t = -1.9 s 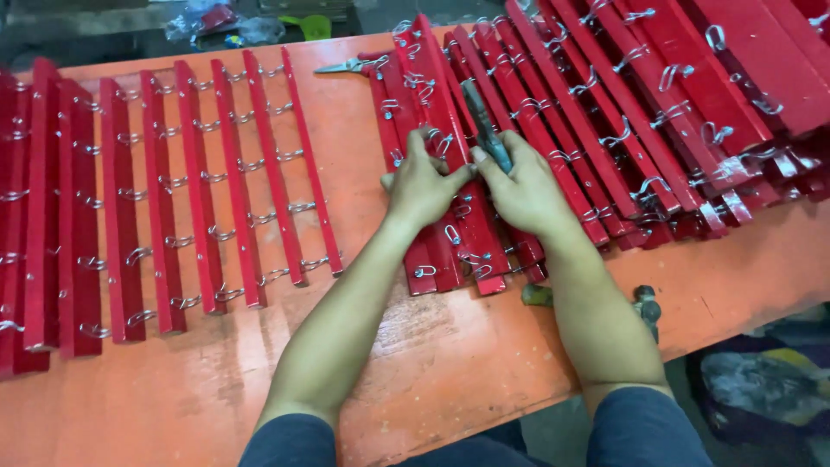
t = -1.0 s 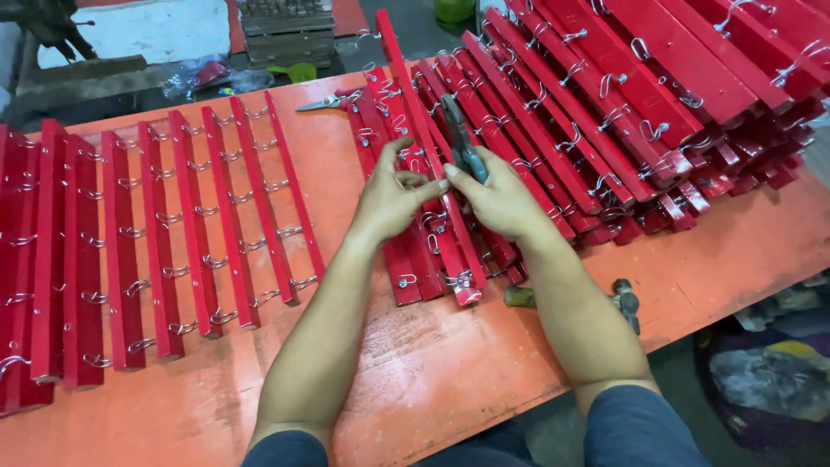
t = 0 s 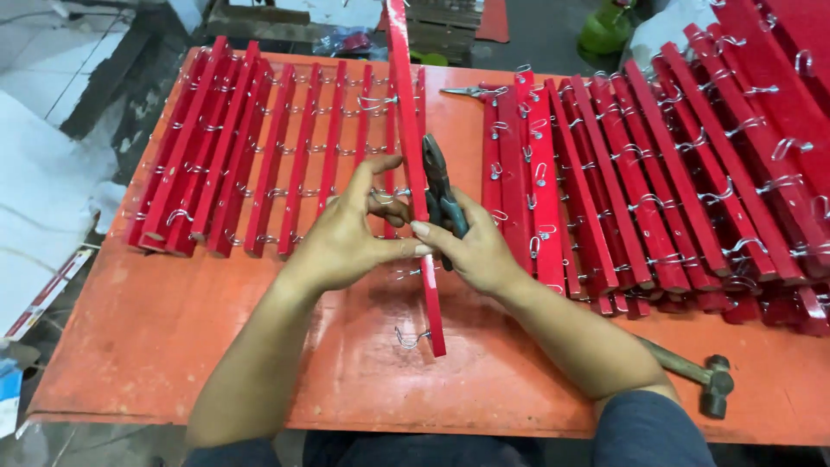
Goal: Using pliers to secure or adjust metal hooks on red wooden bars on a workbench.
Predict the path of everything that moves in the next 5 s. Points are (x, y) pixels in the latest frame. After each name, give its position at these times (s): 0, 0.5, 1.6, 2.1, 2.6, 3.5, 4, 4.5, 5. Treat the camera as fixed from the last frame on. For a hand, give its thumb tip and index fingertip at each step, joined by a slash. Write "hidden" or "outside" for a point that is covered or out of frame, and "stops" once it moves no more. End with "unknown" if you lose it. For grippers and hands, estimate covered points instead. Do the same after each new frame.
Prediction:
pliers with dark teal handles: (441, 195) (433, 221) (411, 281) (411, 284) (422, 244) (431, 215) (437, 200) (448, 187) (453, 175)
red wooden bar with metal hooks: (416, 188) (405, 189) (359, 196) (358, 192) (350, 192) (346, 216) (346, 220) (361, 212) (368, 206)
left hand: (422, 256)/(403, 164) (333, 141)/(328, 94) (344, 149)/(312, 84) (351, 155)/(318, 90) (347, 154)/(317, 90) (358, 191)/(360, 157) (365, 211)/(369, 155) (390, 204)/(377, 164) (396, 197)/(383, 155)
right hand: (405, 222)/(416, 210) (411, 258)/(418, 238) (391, 311)/(399, 272) (390, 314)/(396, 273) (403, 273)/(398, 253) (442, 235)/(426, 231) (462, 221)/(430, 203) (481, 208)/(444, 189) (488, 194)/(457, 185)

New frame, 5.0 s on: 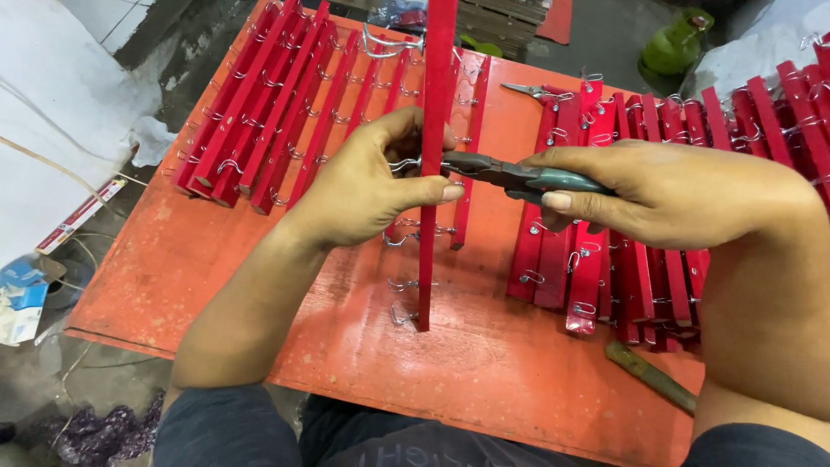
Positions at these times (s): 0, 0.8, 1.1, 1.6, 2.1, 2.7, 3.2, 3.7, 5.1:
pliers with dark teal handles: (519, 178) (501, 186) (465, 210) (470, 199) (495, 192) (491, 189) (483, 189) (516, 228) (447, 234)
red wooden bar with metal hooks: (429, 195) (419, 190) (423, 191) (431, 193) (471, 179) (467, 179) (453, 179) (449, 180) (416, 175)
left hand: (461, 190)/(454, 145) (451, 187)/(440, 141) (450, 170)/(441, 132) (456, 144)/(455, 111) (424, 153)/(442, 152) (456, 231)/(456, 173) (468, 246)/(463, 196) (464, 234)/(459, 197) (441, 206)/(431, 167)
right hand: (554, 205)/(518, 188) (520, 177)/(551, 229) (491, 195)/(472, 263) (469, 213)/(448, 215) (455, 234)/(474, 221) (450, 238)/(471, 218) (452, 238)/(464, 206) (532, 249)/(511, 228) (459, 225)/(444, 265)

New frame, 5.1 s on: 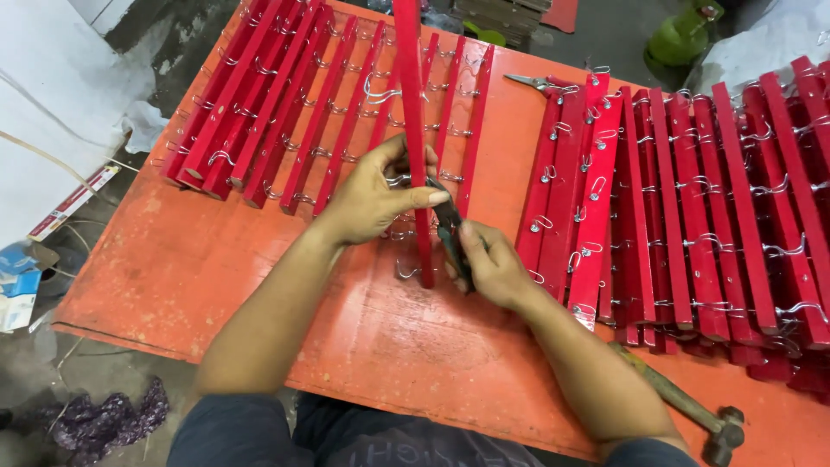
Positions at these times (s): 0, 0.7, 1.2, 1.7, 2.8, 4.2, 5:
pliers with dark teal handles: (449, 230) (468, 172) (543, 128) (547, 149) (496, 163) (539, 168) (540, 170)
red wooden bar with metal hooks: (418, 169) (427, 181) (501, 181) (480, 185) (451, 187) (438, 180) (444, 183)
left hand: (443, 202)/(434, 161) (421, 135)/(420, 122) (423, 166)/(436, 175) (435, 189)/(423, 107) (377, 80)/(493, 6) (481, 127)/(518, 30) (484, 138)/(531, 53)
right hand: (462, 222)/(446, 262) (423, 213)/(435, 155) (450, 194)/(475, 139) (496, 172)/(512, 183) (445, 199)/(482, 203) (551, 189)/(529, 189) (563, 186)/(558, 202)

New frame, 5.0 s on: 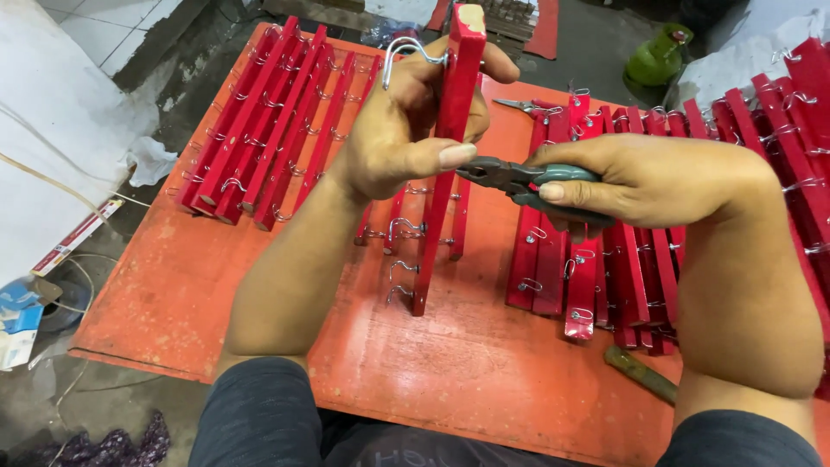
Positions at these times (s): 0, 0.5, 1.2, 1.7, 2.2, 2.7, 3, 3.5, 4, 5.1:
pliers with dark teal handles: (525, 182) (476, 222) (464, 186) (454, 170) (427, 182) (410, 217) (414, 234) (449, 235) (516, 160) (467, 208)
red wooden bar with metal hooks: (440, 192) (430, 195) (429, 190) (427, 184) (404, 206) (388, 245) (393, 258) (400, 272) (428, 275) (429, 276)
left hand: (471, 151)/(507, 82) (453, 132)/(491, 66) (429, 63)/(476, 27) (403, 47)/(409, 1) (287, 19)/outside (300, 4)/(366, 67) (335, 45)/(380, 85) (349, 59)/(394, 108) (448, 97)/(444, 114) (452, 108)/(439, 122)
right hand: (546, 195)/(544, 210) (505, 209)/(485, 268) (454, 208)/(446, 209) (420, 207)/(436, 193) (399, 226)/(423, 218) (389, 264)/(399, 252) (393, 282)/(405, 262) (452, 237)/(449, 258) (542, 162)/(511, 162) (491, 187)/(480, 261)

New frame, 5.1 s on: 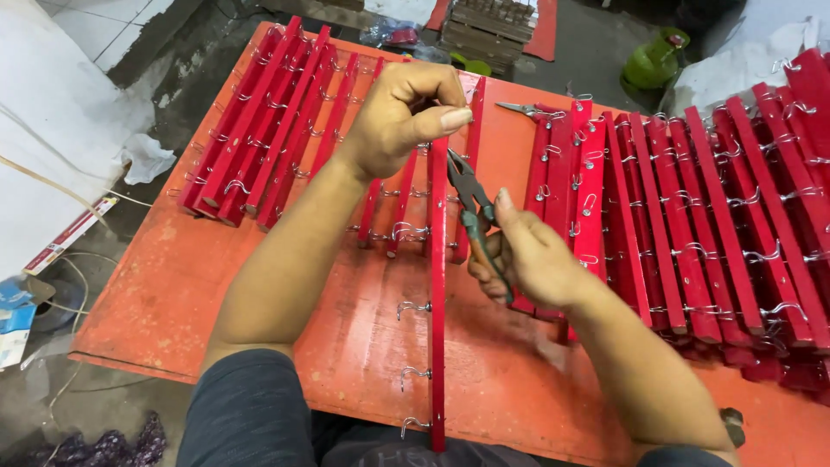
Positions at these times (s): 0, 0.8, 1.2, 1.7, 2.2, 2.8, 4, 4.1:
pliers with dark teal handles: (475, 214) (442, 284) (413, 208) (336, 129) (329, 112) (343, 116) (624, 241) (609, 240)
red wooden bar with metal hooks: (438, 283) (421, 280) (391, 219) (315, 134) (312, 124) (315, 133) stops
left hand: (465, 115)/(450, 128) (389, 128)/(372, 82) (383, 227)/(363, 207) (316, 164)/(305, 165) (307, 149)/(300, 149) (314, 151)/(299, 140) (600, 248)/(575, 217) (597, 248)/(570, 220)
right hand: (500, 193)/(487, 267) (420, 323)/(424, 301) (391, 224)/(399, 230) (306, 137)/(321, 151) (303, 126)/(325, 138) (320, 138)/(330, 145) (626, 273)/(628, 262) (610, 276)/(614, 261)

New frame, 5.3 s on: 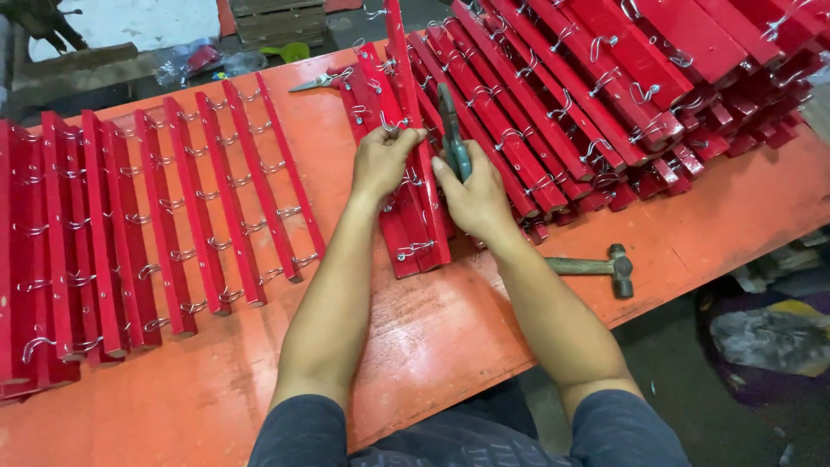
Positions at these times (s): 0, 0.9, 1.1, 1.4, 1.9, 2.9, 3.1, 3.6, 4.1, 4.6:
pliers with dark teal handles: (453, 136) (244, 140) (207, 172) (215, 207) (213, 238) (237, 332) (247, 332) (232, 283) (224, 194) (256, 196)
red wooden bar with metal hooks: (418, 136) (254, 211) (242, 248) (261, 280) (247, 308) (233, 329) (250, 334) (253, 340) (261, 332) (272, 329)
left hand: (426, 133)/(416, 141) (199, 238)/(212, 223) outside/(21, 151) outside/(7, 128) outside/(78, 176) outside/(78, 214) outside/(107, 214) outside/(107, 217) (9, 208)/(132, 209) (85, 189)/(156, 206)
right hand: (436, 164)/(447, 156) (227, 202)/(241, 162) (211, 251)/(223, 209) (228, 282)/(222, 235) (233, 309)/(227, 268) (227, 359)/(240, 350) (242, 364)/(237, 342) (238, 303)/(254, 308) (229, 204)/(246, 217) (272, 196)/(290, 216)

